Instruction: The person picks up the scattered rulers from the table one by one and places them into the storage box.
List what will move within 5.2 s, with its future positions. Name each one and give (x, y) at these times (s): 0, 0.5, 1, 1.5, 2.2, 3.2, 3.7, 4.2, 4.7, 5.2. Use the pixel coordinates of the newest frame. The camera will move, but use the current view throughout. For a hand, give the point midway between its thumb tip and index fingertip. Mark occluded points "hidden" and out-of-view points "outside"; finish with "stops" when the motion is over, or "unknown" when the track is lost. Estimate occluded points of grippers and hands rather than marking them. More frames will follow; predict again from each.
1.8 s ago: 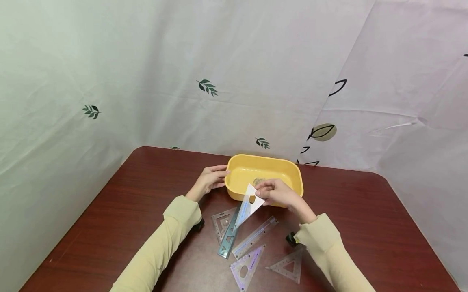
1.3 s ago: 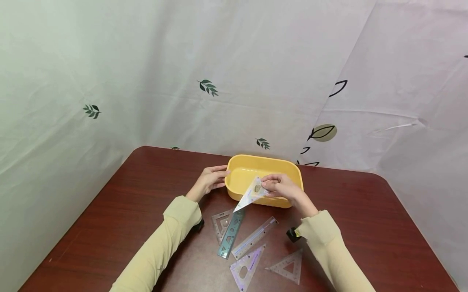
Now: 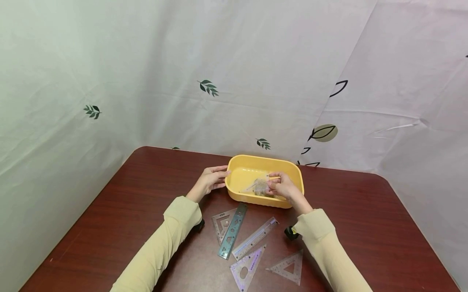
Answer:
right hand: (265, 181) (268, 184) (268, 186) (268, 183) (263, 183) (246, 199) (236, 217) (235, 218) (234, 226) (233, 234)

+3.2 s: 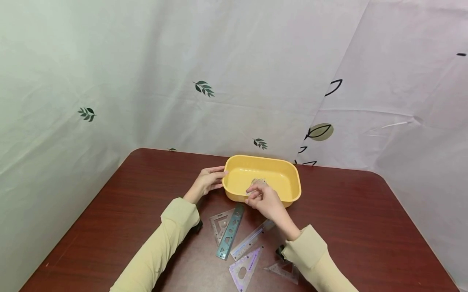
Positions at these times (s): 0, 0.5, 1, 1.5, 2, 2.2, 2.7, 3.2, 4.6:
teal stencil ruler: (230, 232) (230, 232) (230, 233) (230, 236) (230, 236) (230, 237) (232, 237) (231, 231) (256, 184)
right hand: (243, 199) (234, 217) (232, 218) (232, 227) (231, 234) (232, 235) (231, 230) (233, 225) (257, 183)

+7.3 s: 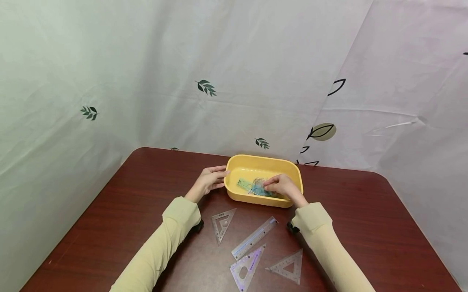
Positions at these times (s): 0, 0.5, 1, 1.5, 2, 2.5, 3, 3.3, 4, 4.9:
right hand: (262, 189) (260, 187) (257, 187) (251, 189) (243, 191) (234, 199) (228, 208) (224, 213) (219, 221) (221, 231)

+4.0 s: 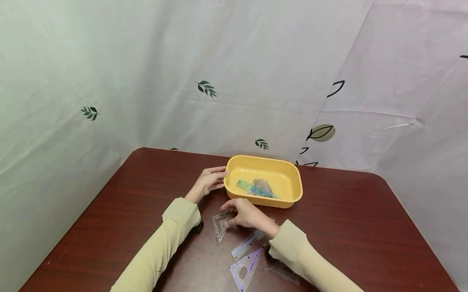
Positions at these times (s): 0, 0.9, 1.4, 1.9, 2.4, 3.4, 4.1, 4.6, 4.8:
small clear set square: (222, 224) (223, 229) (223, 230) (225, 229) (234, 219) (255, 191) (258, 184) stops
right hand: (219, 221) (221, 231) (224, 227) (226, 225) (236, 217) (258, 190) (263, 180) (261, 182) (261, 184)

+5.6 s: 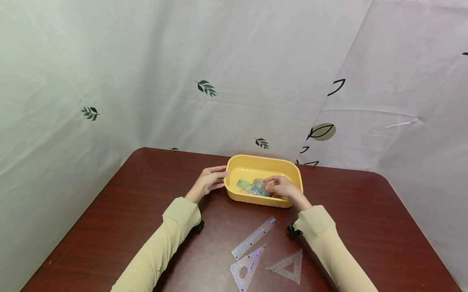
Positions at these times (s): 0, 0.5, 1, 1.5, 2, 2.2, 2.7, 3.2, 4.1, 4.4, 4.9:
right hand: (262, 187) (263, 183) (262, 190) (264, 196) (264, 204) (262, 213) (257, 225) (253, 234) (255, 241) (257, 238) (255, 231)

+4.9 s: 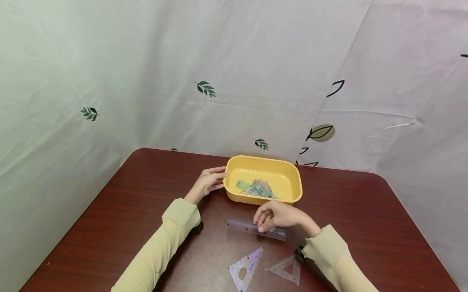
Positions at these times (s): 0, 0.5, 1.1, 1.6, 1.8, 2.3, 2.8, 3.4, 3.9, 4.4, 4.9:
clear purple straight ruler: (256, 230) (257, 217) (264, 195) (266, 186) (266, 185) (264, 181) (260, 186) (260, 188) stops
right hand: (254, 231) (254, 218) (260, 194) (263, 185) (263, 183) (262, 181) (260, 187) (261, 188) (262, 185) (265, 178) (265, 188)

